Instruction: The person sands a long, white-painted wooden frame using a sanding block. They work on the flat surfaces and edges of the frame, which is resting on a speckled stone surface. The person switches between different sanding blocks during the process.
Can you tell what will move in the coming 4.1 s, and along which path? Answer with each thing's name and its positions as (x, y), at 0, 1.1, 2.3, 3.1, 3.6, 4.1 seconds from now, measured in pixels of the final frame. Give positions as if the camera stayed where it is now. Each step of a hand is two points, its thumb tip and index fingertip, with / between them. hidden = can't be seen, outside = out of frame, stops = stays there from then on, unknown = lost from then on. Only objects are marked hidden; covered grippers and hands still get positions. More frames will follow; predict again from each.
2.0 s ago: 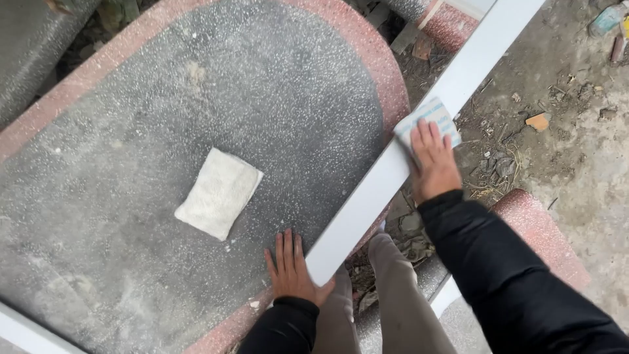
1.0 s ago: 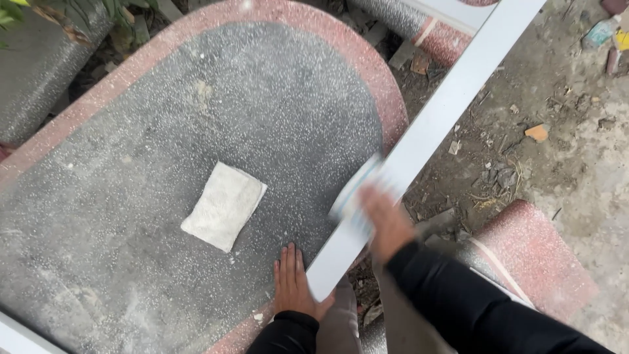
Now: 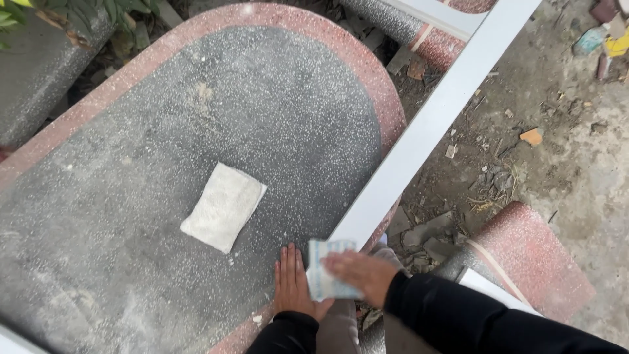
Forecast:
folded sandpaper with blue-printed backing: (333, 268) (420, 147) (401, 184) (440, 146) (406, 173) (389, 203)
left hand: (339, 290)/(299, 250) (335, 292)/(299, 250) (366, 247)/(345, 196) (368, 248)/(337, 198) (360, 257)/(332, 203) (361, 259)/(329, 205)
right hand: (357, 266)/(340, 247) (419, 177)/(418, 163) (412, 215)/(375, 194) (423, 171)/(409, 153) (410, 195)/(389, 178) (396, 218)/(369, 204)

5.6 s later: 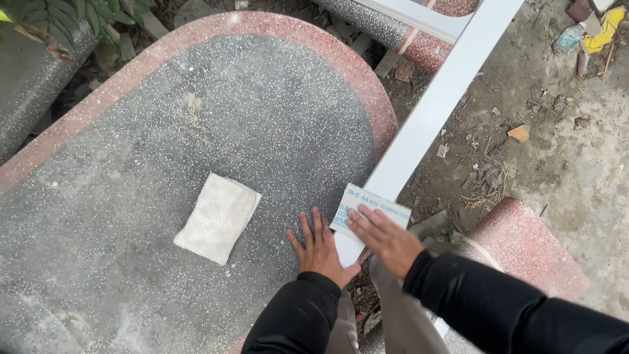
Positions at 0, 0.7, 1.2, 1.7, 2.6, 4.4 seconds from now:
folded sandpaper with blue-printed backing: (370, 213) (382, 175) (349, 234) (346, 254) (320, 292) (418, 122)
left hand: (358, 267)/(323, 222) (357, 267)/(320, 220) (361, 264)/(321, 227) (337, 297)/(300, 250) (309, 340)/(270, 294) unknown
right hand: (383, 228)/(352, 212) (401, 199)/(379, 173) (369, 244)/(336, 223) (367, 262)/(339, 247) (337, 294)/(312, 281) (395, 159)/(388, 134)

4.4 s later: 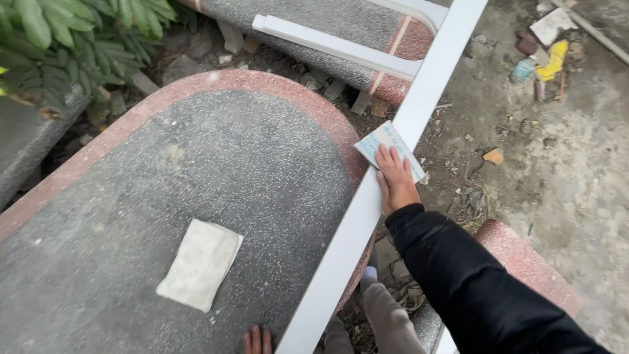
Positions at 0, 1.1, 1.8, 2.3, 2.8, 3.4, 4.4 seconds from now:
folded sandpaper with blue-printed backing: (389, 153) (387, 160) (417, 101) (410, 95) (430, 97) (397, 138) (429, 66)
right hand: (373, 189)/(363, 167) (399, 179)/(382, 156) (433, 134)/(401, 109) (404, 125)/(394, 103) (423, 128)/(413, 106) (413, 157)/(392, 141) (422, 96)/(409, 74)

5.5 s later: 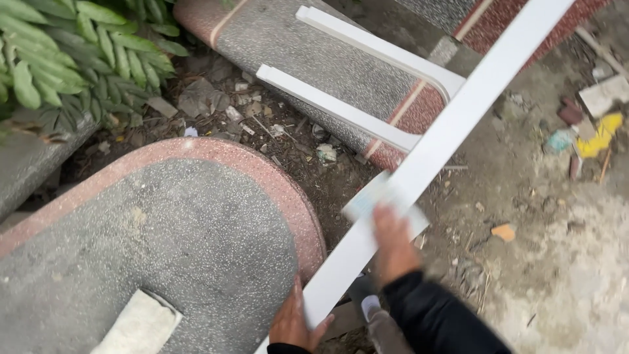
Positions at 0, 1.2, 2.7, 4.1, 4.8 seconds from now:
folded sandpaper with blue-printed backing: (385, 206) (289, 347) (325, 269) (343, 216) (295, 266)
left hand: (333, 317)/(295, 277) (270, 351)/(271, 313) outside/(264, 316) outside/(259, 313) outside/(262, 317)
right hand: (398, 237)/(385, 212) outside/(283, 338) (348, 286)/(316, 268) (347, 251)/(335, 230) (302, 272)/(292, 258)

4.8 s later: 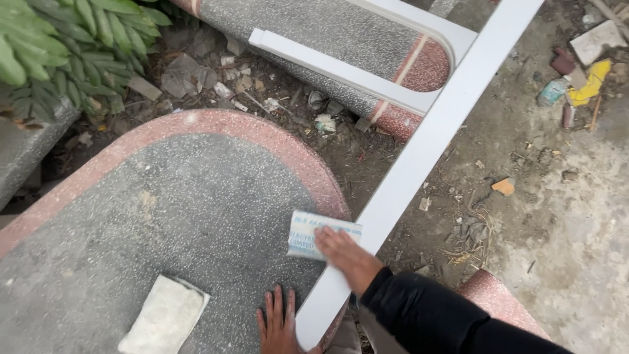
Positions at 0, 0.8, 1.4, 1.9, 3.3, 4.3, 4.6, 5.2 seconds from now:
folded sandpaper with blue-printed backing: (324, 237) (329, 222) (384, 229) (407, 260) (394, 179) (426, 163) (476, 85) (421, 147)
left hand: (329, 341)/(292, 292) (332, 335)/(290, 290) (378, 243)/(359, 226) (404, 282)/(401, 275) (352, 299)/(323, 252) (366, 283)/(328, 240) (390, 240)/(348, 202) (385, 233)/(346, 194)
right hand: (333, 243)/(321, 230) (337, 243)/(331, 219) (416, 238)/(403, 235) (409, 269)/(393, 243) (401, 197)/(386, 171) (434, 191)/(420, 159) (469, 119)/(452, 89) (440, 170)/(418, 144)

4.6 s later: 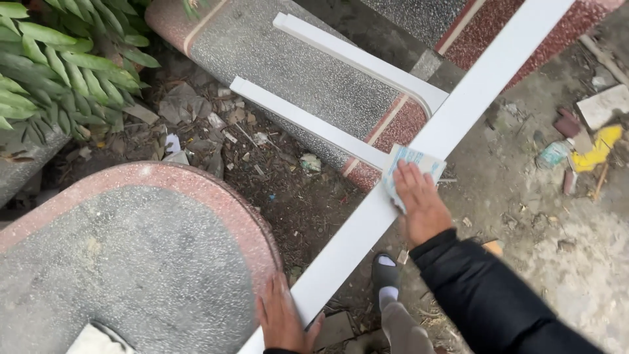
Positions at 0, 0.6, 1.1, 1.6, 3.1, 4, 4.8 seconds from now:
folded sandpaper with blue-printed backing: (413, 177) (351, 232) (324, 252) (324, 280) (366, 219) (370, 207) (419, 134)
left hand: (322, 315)/(278, 273) (320, 305)/(280, 262) (318, 314)/(271, 279) (317, 317)/(270, 277) (311, 330)/(263, 281) (365, 256)/(323, 223) (365, 258)/(328, 218)
right hand: (406, 208)/(387, 179) (369, 258)/(346, 230) (347, 268)/(322, 245) (352, 289)/(319, 265) (388, 238)/(363, 217) (396, 220)/(372, 192) (434, 157)/(422, 128)

